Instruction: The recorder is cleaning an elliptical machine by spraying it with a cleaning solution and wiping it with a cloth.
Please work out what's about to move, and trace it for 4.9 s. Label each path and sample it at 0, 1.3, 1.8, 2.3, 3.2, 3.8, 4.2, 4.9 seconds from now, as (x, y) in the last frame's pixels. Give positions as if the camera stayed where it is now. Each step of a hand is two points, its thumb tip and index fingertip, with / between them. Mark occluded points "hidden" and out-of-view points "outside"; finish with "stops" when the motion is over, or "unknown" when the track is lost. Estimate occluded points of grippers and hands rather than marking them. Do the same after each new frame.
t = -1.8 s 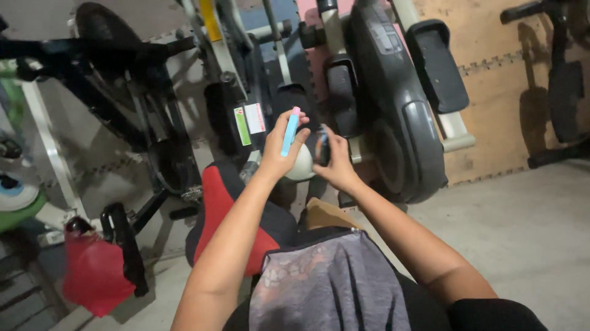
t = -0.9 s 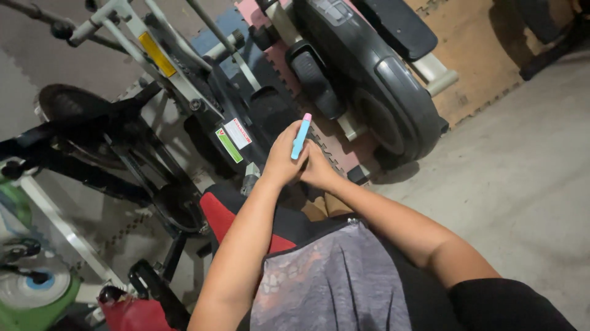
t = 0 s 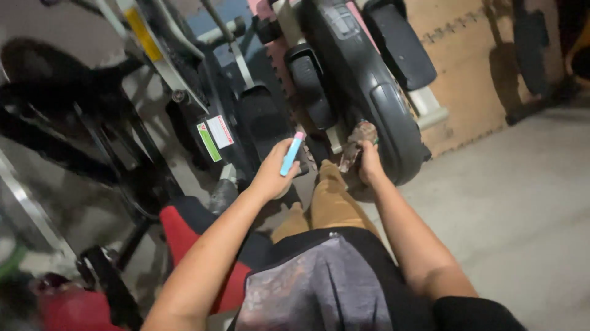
spray bottle with blue and pink trigger head: (291, 156) (308, 118) (301, 99) (298, 99) (295, 97) (303, 99) (310, 106) (310, 105)
black and brown cleaning cloth: (358, 145) (332, 80) (305, 69) (315, 92) (308, 67) (327, 134) (334, 137) (332, 146)
left hand: (298, 164)/(292, 140) (311, 119)/(302, 112) (302, 95)/(296, 89) (300, 97)/(295, 88) (298, 93)/(292, 86) (306, 97)/(303, 87) (313, 109)/(314, 94) (313, 106)/(313, 93)
right hand: (361, 142)/(356, 140) (334, 87)/(335, 81) (306, 82)/(298, 69) (311, 107)/(309, 93) (312, 76)/(309, 61) (334, 143)/(328, 133) (338, 140)/(334, 126) (342, 153)/(343, 143)

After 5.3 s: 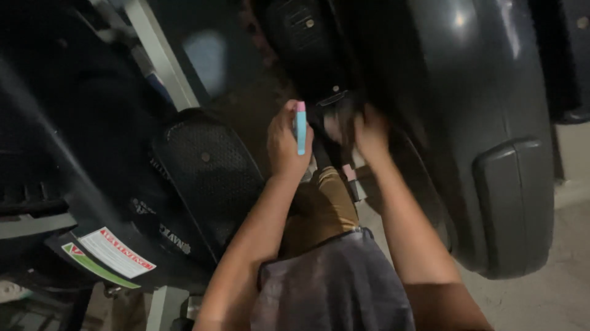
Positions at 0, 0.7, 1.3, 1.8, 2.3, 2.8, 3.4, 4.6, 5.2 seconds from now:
spray bottle with blue and pink trigger head: (300, 131) (298, 133) (296, 124) (296, 128) (296, 130) (298, 129) (327, 178) (454, 298) (524, 290)
black and brown cleaning cloth: (343, 121) (363, 85) (342, 96) (323, 106) (281, 30) (320, 105) (358, 178) (563, 122) outside
left hand: (305, 123)/(295, 102) (304, 125)/(297, 108) (308, 125)/(292, 97) (304, 117)/(293, 100) (300, 116)/(293, 100) (303, 118)/(294, 99) (341, 177)/(344, 156) (458, 302)/(494, 269) (515, 298)/(585, 269)
right hand: (358, 115)/(365, 106) (359, 93)/(362, 76) unknown

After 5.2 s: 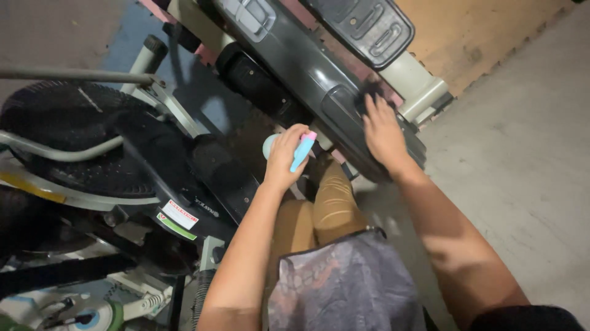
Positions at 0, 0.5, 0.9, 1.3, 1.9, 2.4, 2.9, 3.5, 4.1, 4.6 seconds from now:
spray bottle with blue and pink trigger head: (295, 150) (329, 173) (359, 184) (404, 195) (420, 201) (423, 194) (429, 192) (415, 203) (336, 202) (307, 209)
black and brown cleaning cloth: (372, 99) (413, 140) (394, 141) (427, 150) (414, 139) (399, 141) (399, 135) (406, 182) (369, 175) (378, 136)
left hand: (306, 158)/(306, 132) (337, 182)/(346, 159) (363, 189)/(374, 169) (406, 194)/(418, 177) (423, 201)/(434, 185) (426, 191)/(428, 178) (431, 188)/(433, 176) (415, 208)/(426, 188) (341, 206)/(346, 186) (313, 208)/(316, 193)
right hand: (364, 120)/(369, 97) (398, 160)/(407, 143) (372, 165)/(378, 143) (424, 163)/(426, 154) (423, 153)/(415, 144) (397, 140)/(396, 140) (400, 137)/(392, 138) (405, 182)/(398, 178) (388, 175)/(382, 162) (362, 158)/(377, 139)

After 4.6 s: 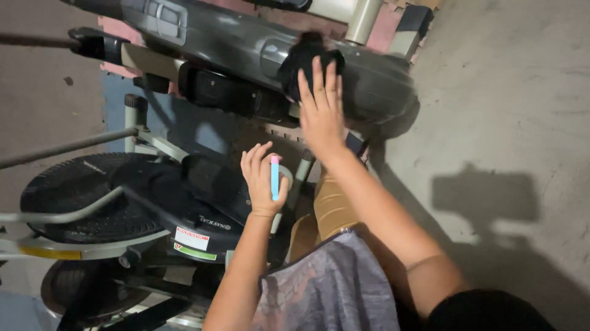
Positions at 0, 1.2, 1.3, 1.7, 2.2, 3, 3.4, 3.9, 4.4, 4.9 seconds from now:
spray bottle with blue and pink trigger head: (277, 178) (354, 133) (354, 128) (331, 123) (262, 131) (228, 127) (265, 100) (277, 112) (264, 120) (283, 125)
black and brown cleaning cloth: (311, 66) (426, 96) (424, 89) (402, 75) (252, 44) (238, 66) (271, 44) (185, 29) (245, 67) (291, 74)
left hand: (284, 175)/(279, 157) (364, 142)/(366, 111) (363, 140)/(364, 110) (339, 126)/(333, 98) (270, 131)/(253, 108) (238, 124)/(216, 108) (270, 95)/(254, 78) (292, 101)/(283, 83) (276, 117)/(266, 96) (294, 119)/(286, 106)
right hand: (309, 100)/(311, 70) (419, 94)/(417, 88) (427, 92)/(410, 91) (390, 104)/(394, 80) (264, 83)/(242, 68) (253, 92)/(235, 83) (287, 67)/(270, 34) (193, 41)/(180, 16) (254, 96)/(259, 91) (312, 67)/(297, 67)

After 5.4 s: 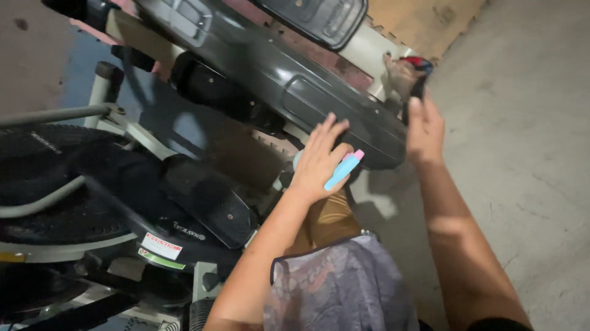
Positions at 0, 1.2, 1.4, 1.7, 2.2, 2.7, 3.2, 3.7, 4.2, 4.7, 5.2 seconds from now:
spray bottle with blue and pink trigger head: (336, 169) (337, 163) (336, 164) (334, 158) (327, 150) (330, 149) (329, 145) (331, 146) (332, 136) (353, 133) (274, 106)
black and brown cleaning cloth: (408, 81) (391, 51) (396, 45) (400, 45) (399, 47) (403, 54) (416, 65) (415, 69) (415, 70) (374, 90) (370, 36)
black elliptical pedal on beige arm: (318, 17) (318, 17) (306, 17) (315, 19) (316, 16) (321, 23) (326, 27) (329, 38) (329, 37) (321, 20) (321, 20)
left hand: (348, 165)/(347, 150) (340, 160)/(343, 137) (340, 159)/(343, 137) (339, 155)/(341, 134) (334, 154)/(334, 127) (333, 153)/(333, 126) (335, 145)/(332, 124) (335, 145)/(334, 125) (339, 139)/(336, 114) (357, 136)/(347, 126) (277, 99)/(268, 75)
right hand: (408, 102)/(401, 84) (373, 80)/(391, 46) (388, 53)/(408, 35) (384, 61)/(395, 37) (390, 65)/(398, 42) (398, 72)/(405, 50) (406, 82)/(414, 60) (414, 83)/(418, 69) (417, 81)/(418, 71) (407, 97)/(382, 86) (366, 64)/(367, 40)

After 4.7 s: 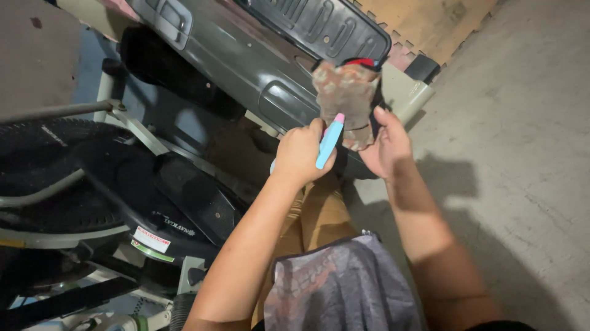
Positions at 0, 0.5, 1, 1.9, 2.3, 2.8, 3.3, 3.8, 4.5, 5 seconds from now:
spray bottle with blue and pink trigger head: (324, 143) (232, 118) (208, 56) (224, 54) (228, 46) stops
black and brown cleaning cloth: (348, 99) (355, 39) (325, 20) outside (317, 21) outside outside outside outside (271, 0)
left hand: (329, 147)/(319, 137) (235, 111)/(226, 87) (227, 56)/(177, 29) (258, 54)/(206, 40) (261, 57)/(205, 48) (261, 55)/(203, 41) stops
right hand: (382, 109)/(357, 95) (350, 69)/(352, 43) (324, 54)/(316, 41) (264, 12)/outside (331, 51)/(311, 37) (283, 32)/(273, 19) (263, 11)/outside (304, 20)/(315, 7) (316, 17)/outside (285, 25)/(262, 15)

